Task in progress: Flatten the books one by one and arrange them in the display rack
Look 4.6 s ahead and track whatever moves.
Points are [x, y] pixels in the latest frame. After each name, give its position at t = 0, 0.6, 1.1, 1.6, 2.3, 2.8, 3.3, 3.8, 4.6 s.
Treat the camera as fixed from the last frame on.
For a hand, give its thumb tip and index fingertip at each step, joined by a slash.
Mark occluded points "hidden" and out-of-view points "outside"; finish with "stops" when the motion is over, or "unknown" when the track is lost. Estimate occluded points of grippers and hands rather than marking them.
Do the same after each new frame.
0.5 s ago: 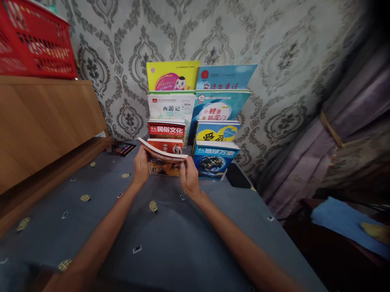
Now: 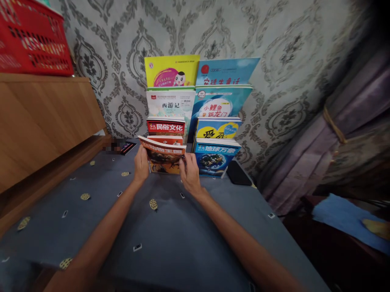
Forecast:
left hand: [144, 147]/[151, 147] [146, 146]/[152, 147] [147, 147]/[151, 152] [150, 152]/[151, 148] stops

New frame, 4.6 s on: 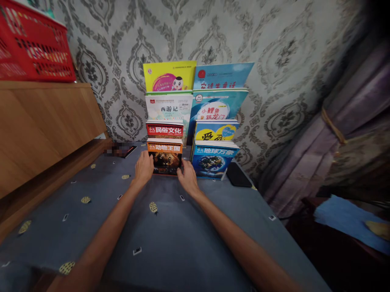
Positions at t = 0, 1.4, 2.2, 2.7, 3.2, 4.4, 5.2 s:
black and red landmarks book (名胜典故): [121, 151] [121, 151] [121, 151] [121, 151] [117, 153] [117, 173] [125, 198]
left hand: [150, 156]/[151, 156] [149, 158]/[149, 153] [130, 157]/[125, 154] [132, 156]/[129, 154] [123, 162]/[124, 159] [118, 161]/[114, 161] [123, 183]/[115, 183]
right hand: [179, 168]/[178, 157] [179, 172]/[183, 159] [164, 203]/[158, 196] [163, 202]/[156, 195] [163, 201]/[156, 196] [161, 201]/[156, 196] [203, 199]/[198, 190]

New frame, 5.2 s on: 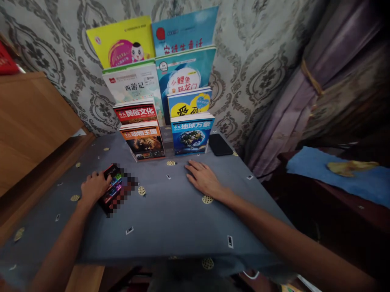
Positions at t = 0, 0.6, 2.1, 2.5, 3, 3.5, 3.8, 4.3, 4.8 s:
black and red landmarks book (名胜典故): [116, 189] [162, 197] [202, 211] [201, 208] [200, 205] [198, 206] [197, 204] [198, 207] [202, 205]
left hand: [109, 175]/[103, 177] [149, 183]/[139, 180] [168, 187]/[177, 183] [169, 187]/[176, 183] [170, 186]/[176, 184] [200, 189]/[202, 181] [205, 183]/[207, 175] [207, 190]/[210, 184] [223, 250]/[234, 231]
right hand: [188, 174]/[184, 167] [200, 169]/[194, 166] [185, 188]/[175, 186] [180, 195]/[174, 185] [199, 173]/[198, 177] [204, 164]/[201, 169] [205, 164]/[200, 168] [204, 167]/[200, 170] [203, 168]/[200, 170]

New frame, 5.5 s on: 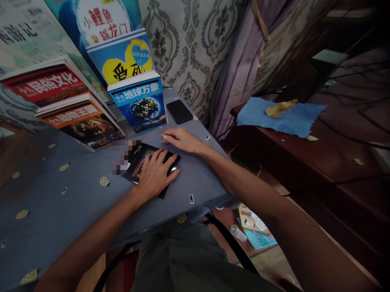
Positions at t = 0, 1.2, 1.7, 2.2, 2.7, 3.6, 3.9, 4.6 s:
black and red landmarks book (名胜典故): [151, 168] [152, 170] [152, 170] [151, 169] [151, 169] [152, 169] [146, 160] [141, 162]
left hand: [178, 169]/[177, 155] [180, 182]/[170, 162] [184, 187]/[188, 179] [175, 160]/[177, 154] [171, 155]/[172, 150] [157, 191]/[157, 172] [140, 180]/[145, 175] [114, 157]/[122, 164]

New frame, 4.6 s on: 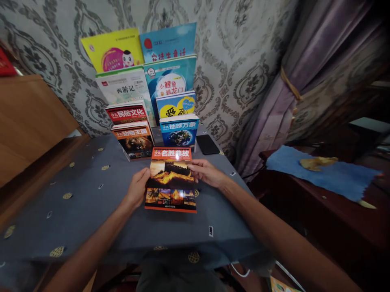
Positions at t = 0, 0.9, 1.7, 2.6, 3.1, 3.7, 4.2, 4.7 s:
black and red landmarks book (名胜典故): [171, 178] [174, 190] [174, 191] [173, 190] [174, 191] [173, 188] [174, 188] [167, 187]
left hand: [154, 168]/[155, 175] [157, 181]/[160, 173] [157, 181]/[160, 174] [183, 183]/[188, 177] [185, 173]/[187, 168] [188, 203]/[196, 199] [185, 214]/[198, 213] [193, 193]/[194, 187]
right hand: [187, 168]/[183, 168] [165, 177]/[162, 173] [169, 184]/[168, 170] [186, 159]/[181, 160] [186, 158]/[180, 160] [184, 168]/[178, 163] [183, 168]/[178, 164] [185, 162]/[181, 163]

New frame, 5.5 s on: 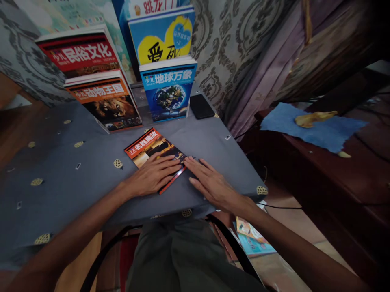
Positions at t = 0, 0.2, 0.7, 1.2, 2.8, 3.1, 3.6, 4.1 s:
black and red landmarks book (名胜典故): [157, 159] [156, 159] [155, 159] [151, 162] [157, 155] [164, 149] [154, 147] [150, 147]
left hand: [172, 176]/[183, 168] [174, 178]/[187, 173] [150, 205]/[165, 200] [138, 170]/[144, 162] [138, 132]/[139, 137] [149, 137]/[147, 130] [158, 126]/[161, 127] [154, 127]/[156, 130]
right hand: [190, 180]/[180, 161] [189, 179]/[179, 161] [187, 181]/[178, 166] [165, 191]/[158, 179] [161, 132]/[158, 137] [166, 127]/[164, 124] [156, 141]/[154, 117] [155, 141]/[152, 124]

